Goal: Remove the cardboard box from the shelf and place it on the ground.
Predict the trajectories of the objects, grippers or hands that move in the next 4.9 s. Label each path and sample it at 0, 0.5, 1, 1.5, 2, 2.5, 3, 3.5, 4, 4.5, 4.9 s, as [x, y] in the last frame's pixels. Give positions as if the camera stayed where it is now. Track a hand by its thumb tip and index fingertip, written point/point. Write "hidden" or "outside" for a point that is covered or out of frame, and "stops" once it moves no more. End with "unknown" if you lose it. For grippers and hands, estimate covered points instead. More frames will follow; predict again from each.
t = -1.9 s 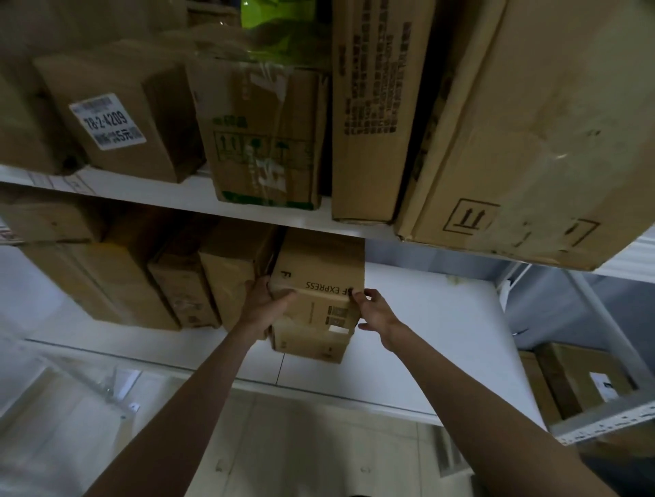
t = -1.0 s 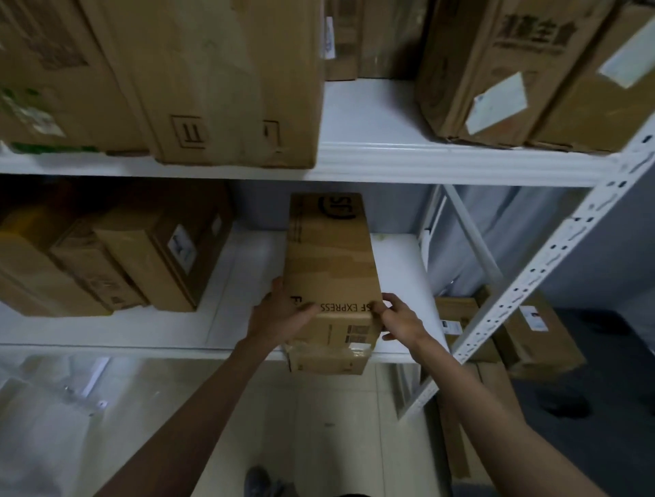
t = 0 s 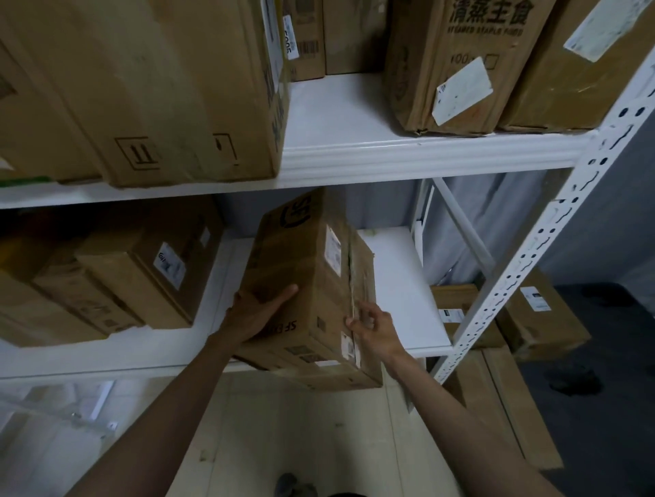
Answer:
taped SF Express cardboard box: [307, 292] [287, 296] [308, 319] [364, 426] outside outside outside outside outside outside outside
left hand: [294, 285]/[251, 282] [231, 281]/[212, 296] [236, 311]/[252, 321] [272, 412]/[283, 408] outside outside outside outside outside outside outside
right hand: [346, 318]/[356, 304] [340, 331]/[357, 333] [347, 364]/[370, 360] outside outside outside outside outside outside outside outside

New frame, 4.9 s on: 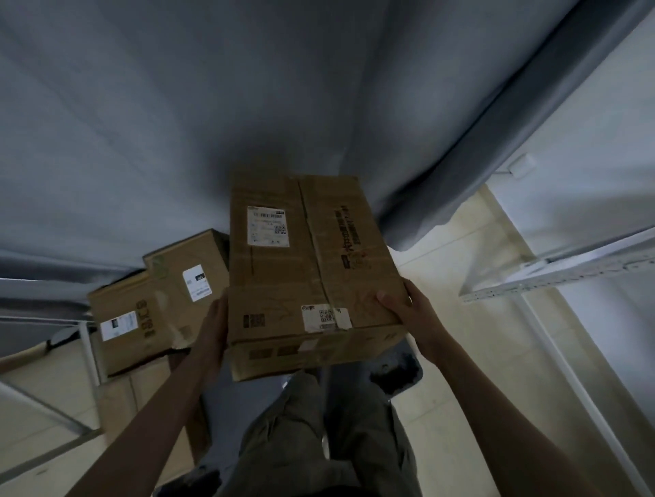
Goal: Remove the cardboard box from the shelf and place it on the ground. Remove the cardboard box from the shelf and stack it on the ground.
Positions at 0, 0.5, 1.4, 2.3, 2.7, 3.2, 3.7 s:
taped SF Express cardboard box: [310, 272] [339, 245] [319, 238] [321, 242] [321, 242] [321, 242] hidden
left hand: [230, 292]/[250, 301] [315, 255]/[298, 265] [313, 280]/[298, 269] [280, 294]/[278, 287] [264, 335]/[263, 322] outside outside
right hand: [378, 289]/[385, 277] [381, 250]/[384, 244] [358, 256]/[359, 245] [345, 282]/[347, 270] [330, 305]/[331, 295] [254, 495]/[248, 454] outside

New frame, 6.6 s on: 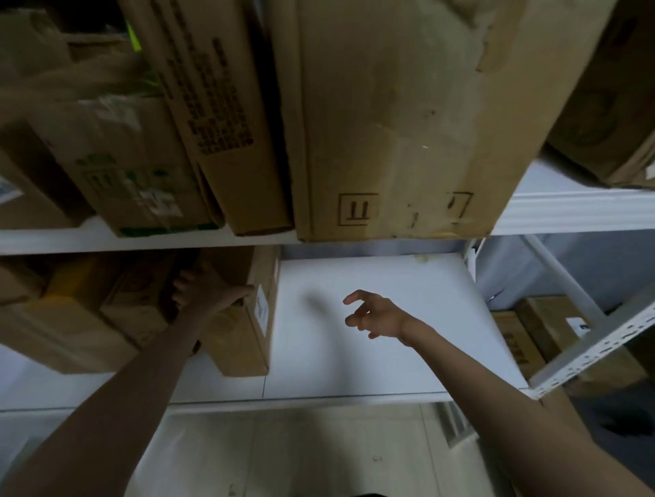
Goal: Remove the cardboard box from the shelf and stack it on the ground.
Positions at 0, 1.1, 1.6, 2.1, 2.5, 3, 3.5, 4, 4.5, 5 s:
flat cardboard laptop box: [244, 307] [404, 353] [385, 363] outside outside outside outside outside outside outside
left hand: [256, 291]/[198, 261] [354, 379]/[334, 367] [307, 356]/[307, 365] [365, 425]/[367, 443] outside outside outside outside outside outside
right hand: [350, 320]/[346, 305] [471, 432]/[480, 434] [483, 421]/[479, 438] outside outside outside outside outside outside outside

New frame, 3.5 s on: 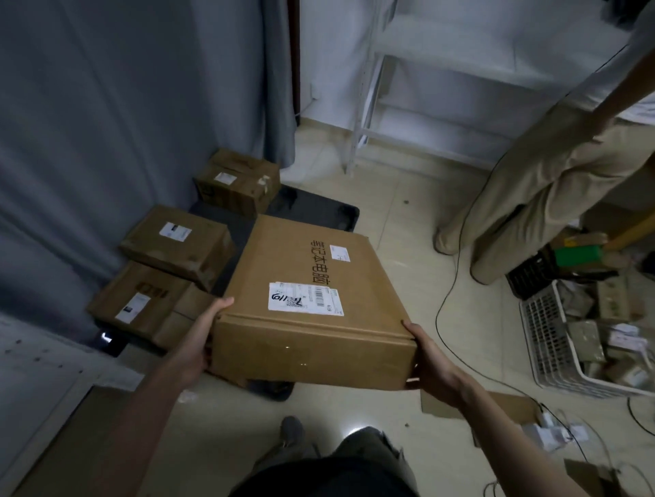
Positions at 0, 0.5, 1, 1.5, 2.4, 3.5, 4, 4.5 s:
flat cardboard laptop box: [312, 302] [331, 229] [360, 195] [345, 170] [330, 152] [305, 201] [308, 209] [317, 211]
left hand: [237, 297]/[246, 306] [281, 226]/[273, 246] [329, 196]/[325, 222] [311, 177]/[319, 192] [318, 155]/[319, 177] [325, 225]/[320, 226] [329, 225]/[315, 233] [343, 226]/[328, 234]
right hand: [404, 320]/[389, 335] [405, 225]/[394, 246] [414, 178]/[407, 199] [393, 141]/[391, 163] [355, 129]/[358, 143] [340, 184]/[337, 187] [340, 196]/[338, 194] [353, 196]/[350, 193]

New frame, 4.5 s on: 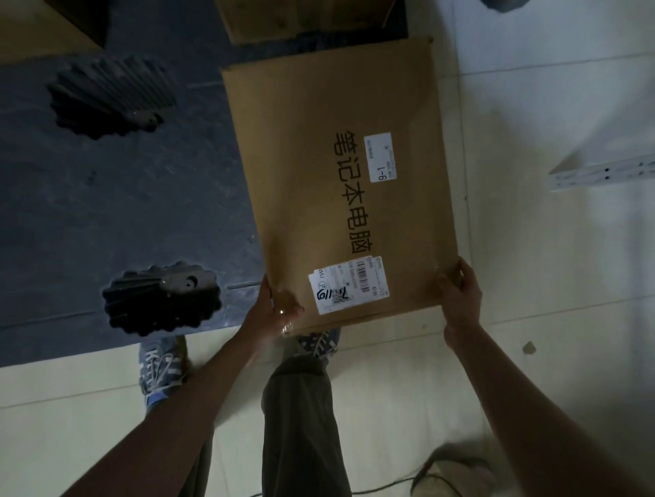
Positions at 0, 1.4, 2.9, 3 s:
flat cardboard laptop box: [348, 190] [353, 155] stops

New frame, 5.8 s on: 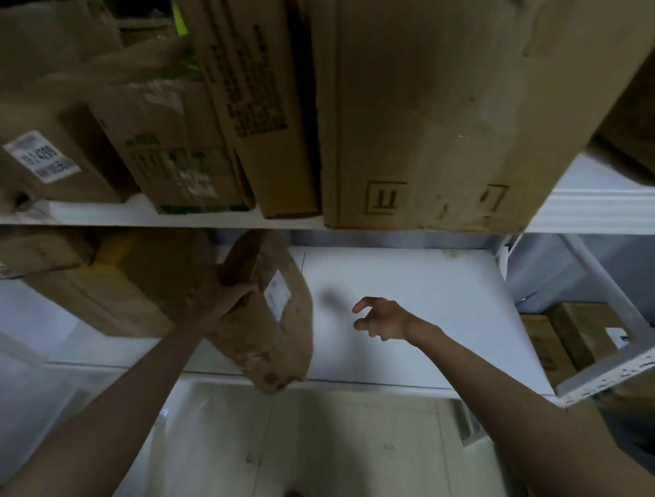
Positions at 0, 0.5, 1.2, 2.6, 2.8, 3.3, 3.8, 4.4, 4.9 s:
worn cardboard box with rounded corners and blue-white label: [261, 310] [445, 371] outside hidden outside outside outside outside outside
left hand: [262, 280]/[239, 274] [379, 353]/[366, 339] outside/[574, 485] outside outside outside outside outside outside/[646, 467]
right hand: [356, 324]/[355, 315] [508, 384]/[508, 390] outside unknown

